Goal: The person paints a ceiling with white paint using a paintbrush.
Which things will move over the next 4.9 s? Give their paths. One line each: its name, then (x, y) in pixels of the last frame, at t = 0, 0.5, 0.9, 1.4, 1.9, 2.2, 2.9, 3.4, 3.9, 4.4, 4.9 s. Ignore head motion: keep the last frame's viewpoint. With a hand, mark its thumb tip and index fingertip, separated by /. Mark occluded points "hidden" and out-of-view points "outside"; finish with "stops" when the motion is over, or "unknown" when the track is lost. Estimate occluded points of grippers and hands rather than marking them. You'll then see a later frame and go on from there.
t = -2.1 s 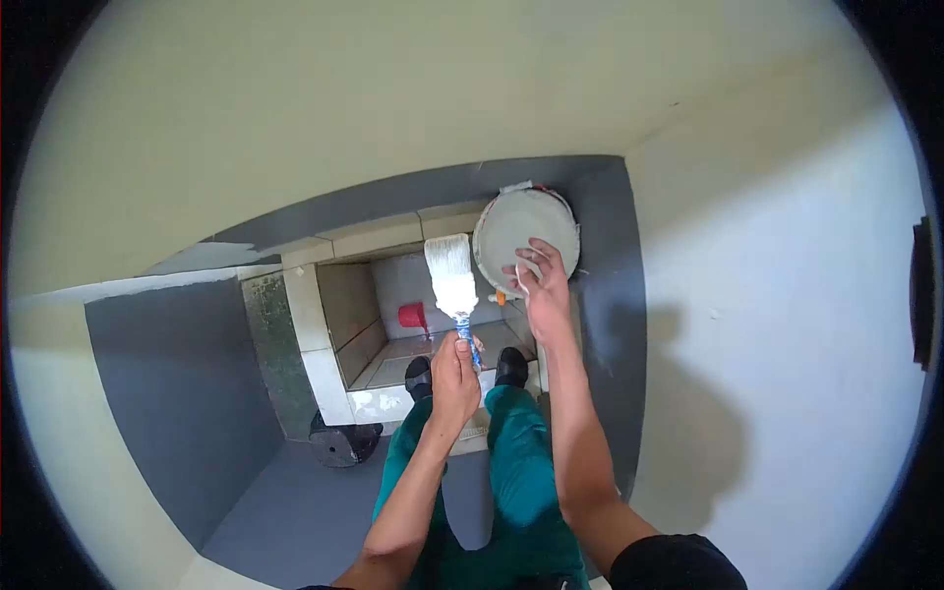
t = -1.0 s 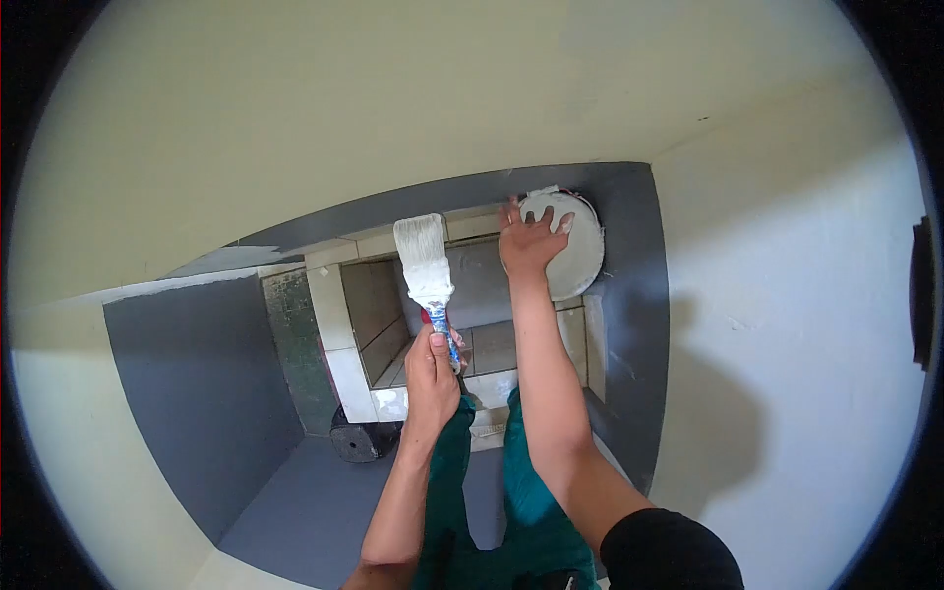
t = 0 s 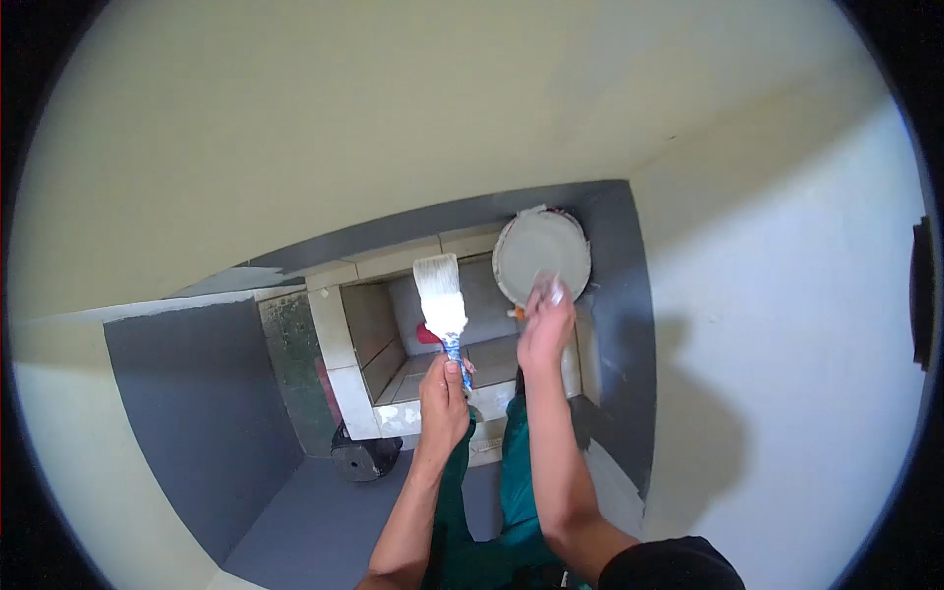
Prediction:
paintbrush with blue handle and white-coated bristles: (447, 324) (418, 510) hidden hidden hidden hidden hidden hidden hidden hidden hidden
left hand: (453, 360)/(465, 372) outside/(499, 569) unknown
right hand: (561, 283)/(546, 277) outside/(504, 577) unknown

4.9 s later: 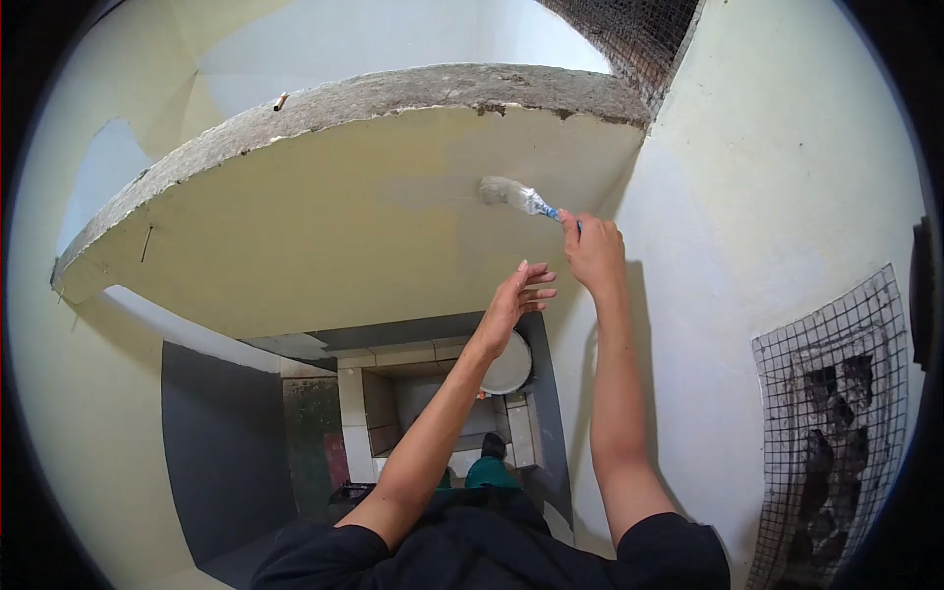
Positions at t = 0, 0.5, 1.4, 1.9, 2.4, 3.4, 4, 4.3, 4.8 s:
paintbrush with blue handle and white-coated bristles: (534, 204) (519, 214) (411, 206) (494, 207) (516, 243) (508, 281) (526, 225) (493, 230) (447, 191)
left hand: (521, 263)/(546, 268) (493, 278)/(525, 282) (417, 267)/(455, 272) (443, 274)/(482, 282) (467, 298)/(494, 304) (510, 303)/(524, 314) (545, 244)/(556, 261) (513, 270)/(533, 268) (483, 223)/(513, 222)
right hand: (565, 212)/(580, 234) (551, 233)/(566, 230) (449, 222)/(453, 217) (526, 240)/(533, 236) (524, 276)/(531, 284) (513, 305)/(508, 315) (540, 240)/(529, 255) (509, 266)/(509, 267) (493, 213)/(482, 186)

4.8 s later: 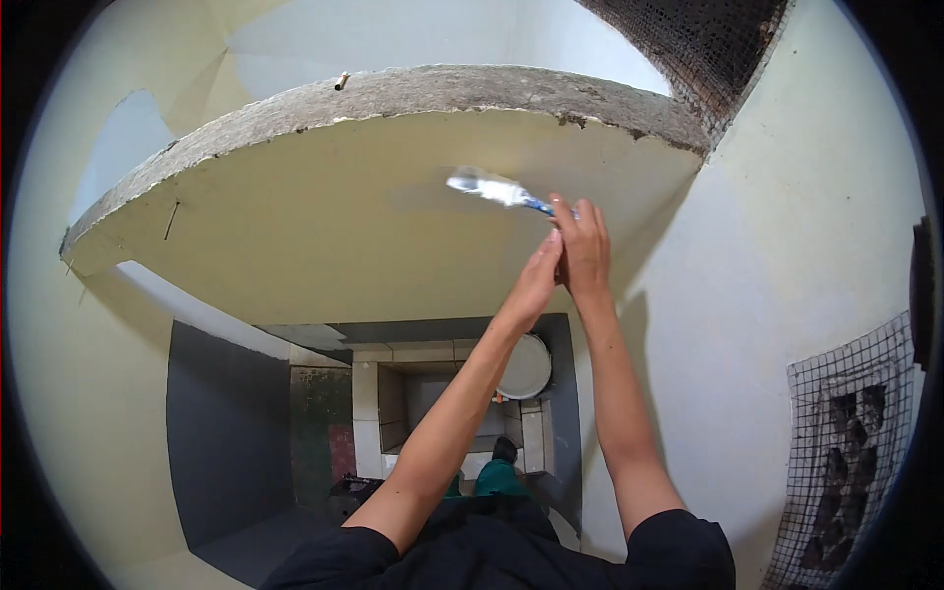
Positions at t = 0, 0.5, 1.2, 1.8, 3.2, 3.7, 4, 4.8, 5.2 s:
paintbrush with blue handle and white-coated bristles: (515, 196) (519, 234) (519, 241) (520, 262) (559, 216) (545, 228) (535, 191) (512, 223) (501, 189)
left hand: (552, 233)/(576, 235) (542, 269)/(567, 272) (534, 263)/(554, 274) (539, 306)/(537, 305) (574, 261)/(571, 270) (558, 259)/(557, 271) (549, 229)/(547, 245) (522, 254)/(528, 268) (510, 229)/(517, 244)
right hand: (558, 224)/(552, 196) (562, 257)/(559, 245) (553, 241)/(555, 260) (525, 304)/(517, 309) (562, 260)/(548, 274) (549, 260)/(537, 272) (539, 231)/(526, 248) (515, 256)/(506, 269) (506, 232)/(494, 247)

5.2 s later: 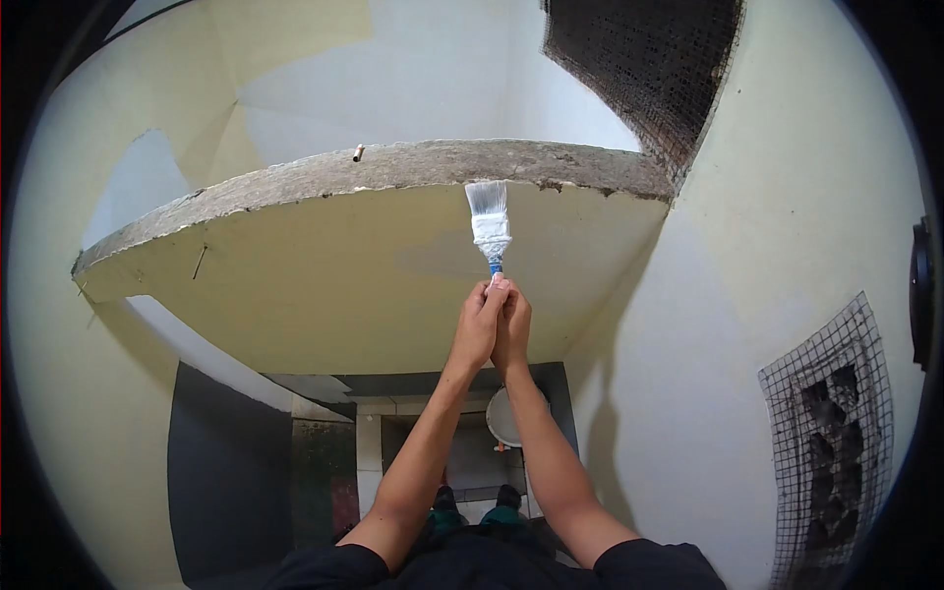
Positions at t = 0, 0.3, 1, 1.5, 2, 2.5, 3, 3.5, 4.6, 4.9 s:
paintbrush with blue handle and white-coated bristles: (493, 248) (487, 286) (486, 326) (500, 257) (507, 326) (554, 262) (543, 322) (583, 263) (582, 261) (576, 290)
left hand: (501, 280)/(508, 293) (495, 315)/(502, 327) (488, 349)/(498, 364) (509, 289)/(515, 302) (509, 343)/(515, 356) (574, 293)/(569, 299) (550, 345)/(550, 351) (600, 294)/(591, 300) (600, 299)/(587, 301) (595, 327)/(585, 328)
right hand: (498, 283)/(489, 296) (492, 315)/(484, 331) (489, 347)/(481, 363) (505, 287)/(496, 309) (505, 343)/(499, 355) (563, 284)/(549, 309) (541, 340)/(535, 355) (589, 282)/(575, 306) (582, 288)/(571, 304) (580, 316)/(569, 329)

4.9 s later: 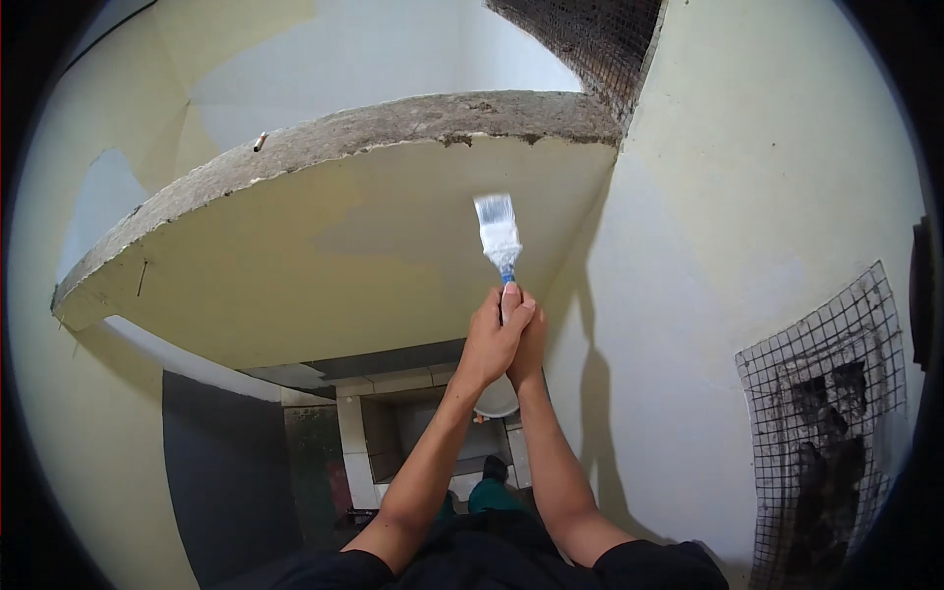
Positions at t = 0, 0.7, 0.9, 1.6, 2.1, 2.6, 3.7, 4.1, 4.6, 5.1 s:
paintbrush with blue handle and white-coated bristles: (503, 258) (529, 283) (556, 265) (538, 330) (552, 298) (537, 313) (524, 311) (514, 330) (526, 303) (508, 337)
left hand: (527, 301)/(519, 301) (543, 304)/(538, 313) (575, 302)/(567, 299) (549, 346)/(543, 350) (564, 322)/(557, 323) (547, 333)/(542, 334) (534, 335)/(528, 331) (528, 344)/(521, 345) (541, 338)/(532, 325) (519, 353)/(514, 353)
right hand: (509, 288)/(501, 303) (539, 300)/(528, 320) (563, 285)/(553, 306) (543, 341)/(536, 358) (555, 313)/(548, 328) (541, 328)/(532, 344) (525, 328)/(519, 341) (515, 340)/(512, 356) (528, 323)/(521, 335) (512, 346)/(506, 362)

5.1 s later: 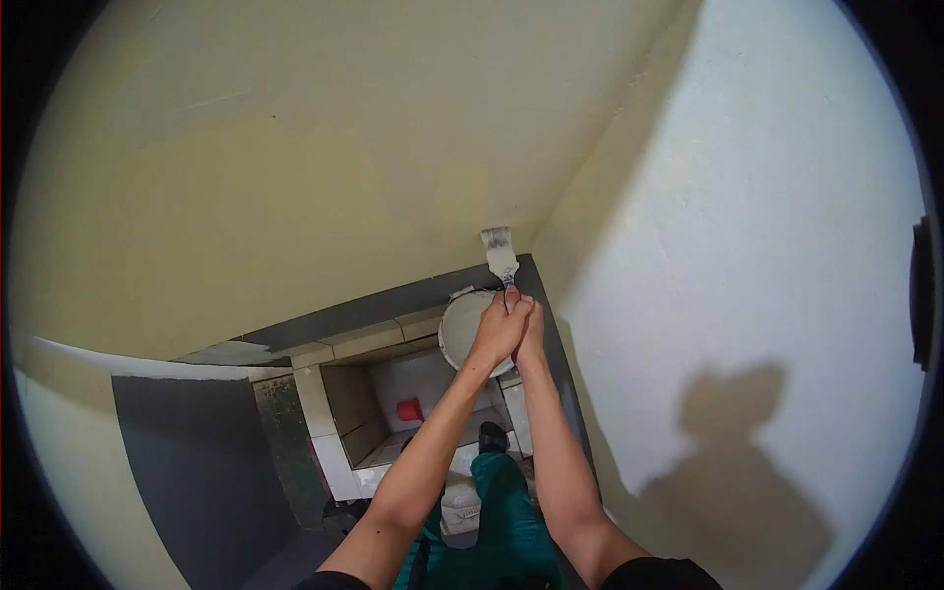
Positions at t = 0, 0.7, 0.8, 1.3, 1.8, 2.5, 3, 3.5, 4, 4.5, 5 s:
paintbrush with blue handle and white-coated bristles: (506, 271) (504, 227) (491, 249) (475, 230) (472, 236) (247, 155) (235, 229) hidden hidden (63, 178) (112, 165)
left hand: (529, 298)/(518, 298) (540, 284)/(523, 276) (519, 295)/(506, 292) (516, 276)/(501, 273) (506, 292)/(494, 281) (302, 306)/(298, 224) (220, 297)/(260, 293) unknown
right hand: (513, 285)/(505, 312) (511, 258)/(498, 283) (498, 274)/(491, 298) (488, 254)/(486, 289) (477, 268)/(475, 293) (261, 237)/(297, 291) (250, 281)/(278, 322) unknown

